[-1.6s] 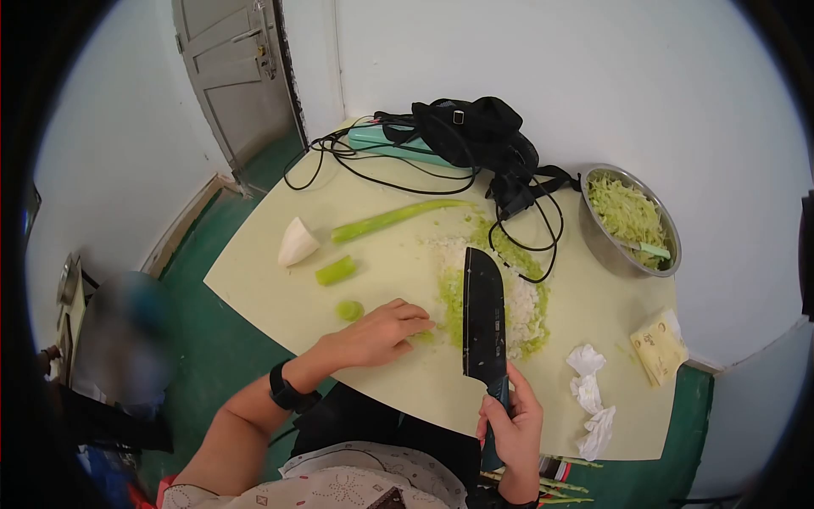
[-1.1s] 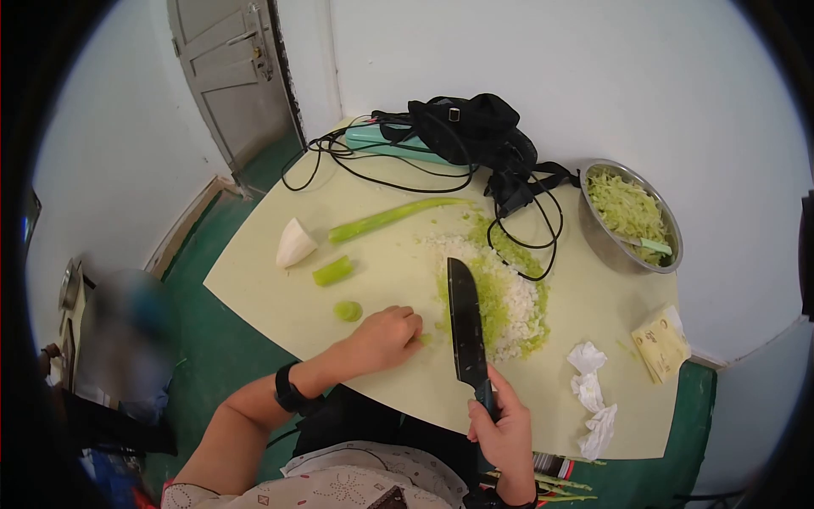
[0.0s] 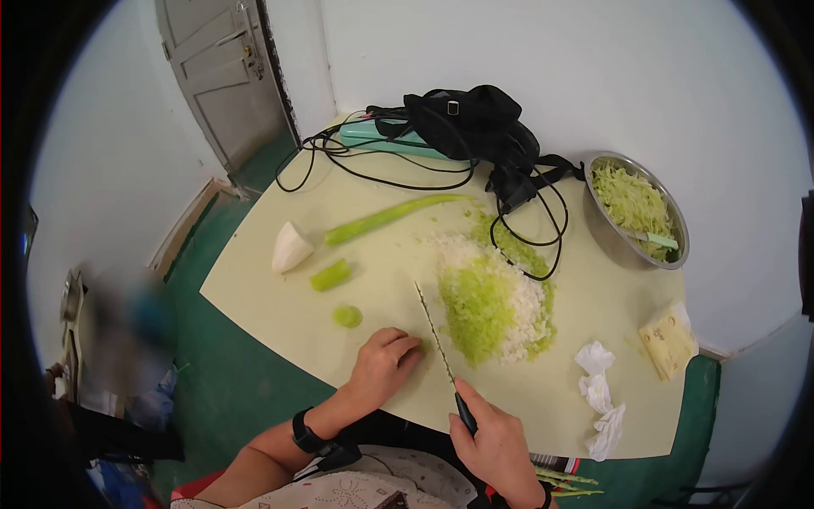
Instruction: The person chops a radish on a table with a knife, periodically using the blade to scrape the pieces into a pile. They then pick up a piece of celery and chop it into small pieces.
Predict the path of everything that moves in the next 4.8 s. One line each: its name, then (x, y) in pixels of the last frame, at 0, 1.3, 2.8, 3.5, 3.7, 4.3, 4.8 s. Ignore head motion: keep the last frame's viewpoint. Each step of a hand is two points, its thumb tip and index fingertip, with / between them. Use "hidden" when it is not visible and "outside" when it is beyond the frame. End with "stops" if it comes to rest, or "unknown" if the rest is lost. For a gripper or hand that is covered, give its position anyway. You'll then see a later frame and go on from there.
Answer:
black kitchen knife: (439, 347) (419, 346) (429, 348) (425, 343) stops
right hand: (454, 418)/(460, 381) (433, 417)/(434, 380) (451, 423)/(454, 384) (448, 412)/(449, 377) (449, 408)/(452, 374) (440, 410)/(443, 374) (440, 418)/(440, 377)

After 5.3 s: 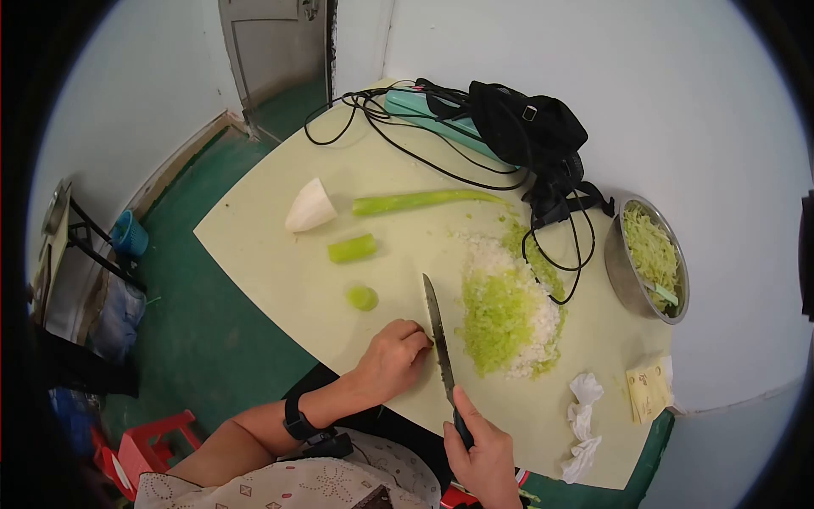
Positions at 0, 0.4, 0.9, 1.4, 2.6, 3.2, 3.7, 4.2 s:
black kitchen knife: (441, 346) (437, 337) (437, 340) (438, 345) (437, 329) (432, 331) (437, 330) (429, 328)
right hand: (453, 424)/(461, 386) (444, 416)/(455, 375) (445, 417)/(454, 379) (447, 421)/(456, 384) (440, 406)/(453, 366) (437, 408)/(449, 370) (438, 404)/(452, 367) (433, 402)/(446, 365)

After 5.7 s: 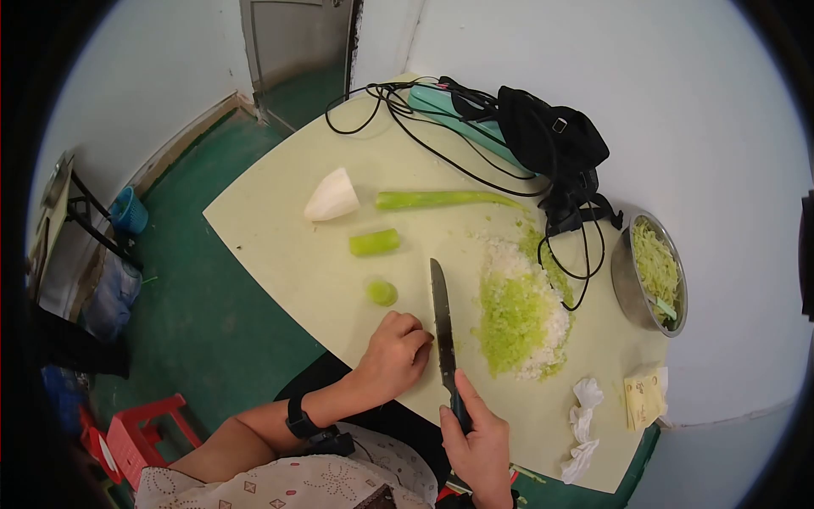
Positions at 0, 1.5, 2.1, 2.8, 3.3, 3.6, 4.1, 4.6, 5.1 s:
black kitchen knife: (445, 335) (469, 330) stops
right hand: (446, 410)/(462, 373) (461, 404)/(479, 368) (459, 402)/(476, 365) (463, 401)/(481, 364) stops

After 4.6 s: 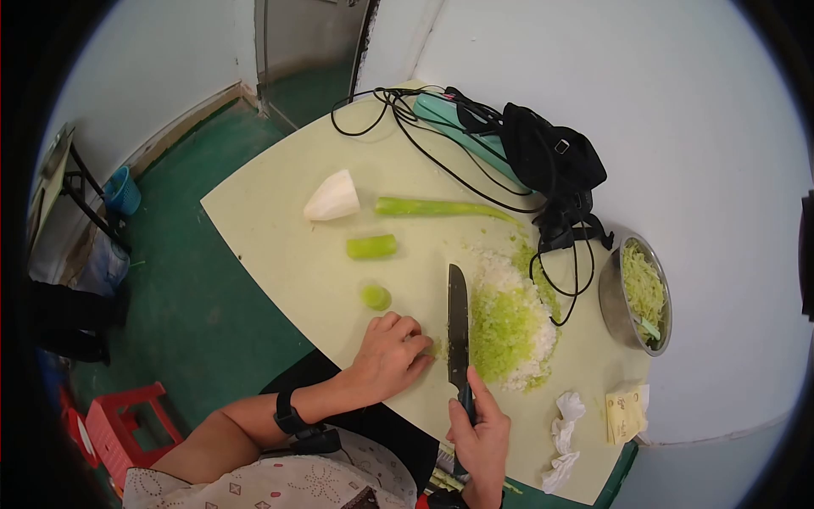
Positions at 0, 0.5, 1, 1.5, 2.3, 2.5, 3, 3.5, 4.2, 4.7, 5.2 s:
black kitchen knife: (458, 337) (457, 339) (452, 338) (445, 340) (451, 338) (462, 336) (496, 350) (484, 352) (526, 385) (488, 367) (479, 361)
left hand: (425, 361)/(427, 348) (426, 359)/(431, 350) (423, 355)/(432, 345) (423, 358)/(426, 352) (419, 352)/(430, 338) (423, 356)/(451, 335) (438, 347)/(449, 323) (426, 281)/(482, 336) (469, 290)/(474, 291) (413, 362)/(431, 336) (407, 362)/(420, 340)
right hand: (452, 404)/(470, 369) (455, 408)/(472, 372) (450, 408)/(465, 372) (442, 409)/(459, 374) (445, 406)/(462, 373) (457, 404)/(474, 369) (494, 414)/(513, 378) (496, 422)/(503, 383) (518, 447)/(527, 419) (482, 433)/(499, 400) (473, 427)/(491, 394)

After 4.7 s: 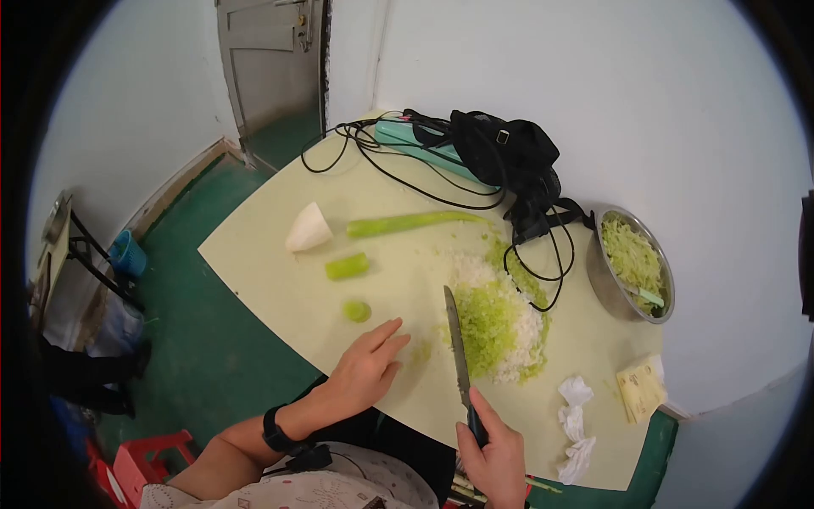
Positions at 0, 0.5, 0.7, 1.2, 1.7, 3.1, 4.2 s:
black kitchen knife: (459, 356) (451, 352) (457, 354) (456, 349) (475, 339) (470, 339) (433, 342)
stack of round green vegetable slices: (357, 310) (357, 310) (357, 310) (357, 310) (355, 304) (350, 305) (413, 346)
left hand: (394, 363)/(406, 336) (389, 364)/(396, 341) (373, 370)/(376, 348) (390, 327)/(406, 312) (363, 329)/(367, 303) (341, 313)/(341, 288) (405, 359)/(407, 348)
right hand: (464, 423)/(476, 388) (454, 417)/(468, 383) (459, 420)/(473, 386) (456, 413)/(472, 379) (481, 396)/(497, 363) (477, 394)/(492, 364) (436, 413)/(449, 380)

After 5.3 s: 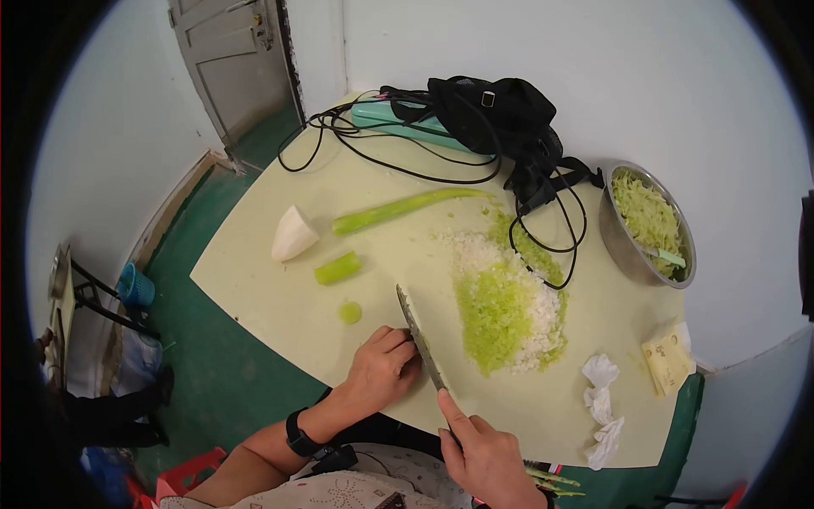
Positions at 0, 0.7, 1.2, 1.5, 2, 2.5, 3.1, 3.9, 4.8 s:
black kitchen knife: (424, 349) (428, 332) (423, 339) (422, 353) (422, 356) (422, 355) (423, 339) (415, 357) (415, 356)
right hand: (444, 431)/(447, 388) (445, 414)/(451, 368) (442, 420)/(446, 373) (446, 437)/(446, 395) (444, 438)/(445, 394) (442, 437)/(446, 394) (442, 417)/(446, 375) (441, 442)/(441, 400) (439, 439)/(441, 395)

